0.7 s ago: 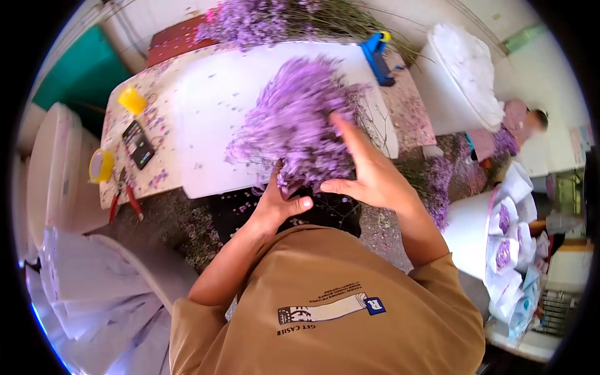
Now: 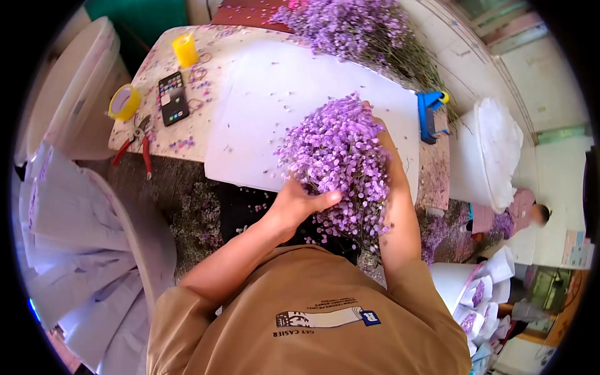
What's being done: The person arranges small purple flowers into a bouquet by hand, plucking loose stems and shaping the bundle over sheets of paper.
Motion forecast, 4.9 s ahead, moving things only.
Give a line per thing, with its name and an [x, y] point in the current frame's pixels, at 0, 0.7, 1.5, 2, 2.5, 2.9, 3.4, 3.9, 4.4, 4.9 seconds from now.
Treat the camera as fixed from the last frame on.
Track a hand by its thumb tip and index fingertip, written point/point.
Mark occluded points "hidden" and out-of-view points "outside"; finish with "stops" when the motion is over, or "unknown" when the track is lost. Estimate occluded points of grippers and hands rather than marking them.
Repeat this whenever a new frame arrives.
purple flower bouquet: [339, 159] [334, 172] [336, 188] [334, 189] [336, 186] [344, 185] [438, 229] [433, 257] [418, 257] [415, 256]
white paper sheet: [305, 105] [305, 105] [305, 105] [297, 114] [299, 117] [307, 122] [354, 123] [418, 119] [354, 145] [354, 145]
left hand: [345, 196]/[325, 164] [324, 192]/[320, 173] [211, 170]/[214, 164] [218, 183]/[214, 172] [222, 177]/[217, 164] [233, 183]/[246, 165] [330, 161]/[333, 160] [415, 168]/[418, 168] [412, 225]/[418, 221] [416, 242]/[422, 244]
right hand: [385, 112]/[359, 117] [343, 174]/[349, 148] [332, 187]/[341, 158] [329, 188]/[334, 159] [334, 185]/[335, 156] [346, 184]/[353, 150] [439, 239]/[454, 217] [433, 266]/[453, 240] [419, 267]/[436, 234] [418, 262]/[434, 227]

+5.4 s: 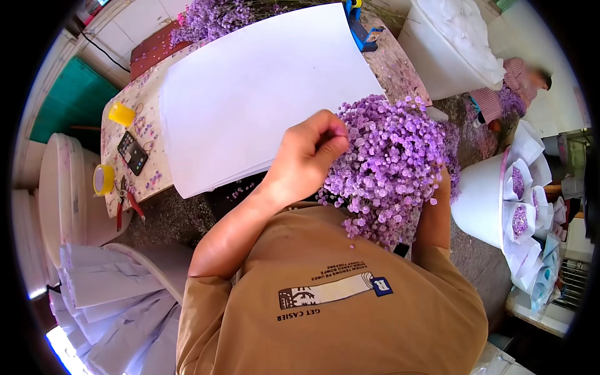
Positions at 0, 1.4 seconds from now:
left hand: [343, 146]/[344, 140] [348, 162]/[352, 162]
right hand: [400, 165]/[399, 118] [395, 183]/[389, 133]

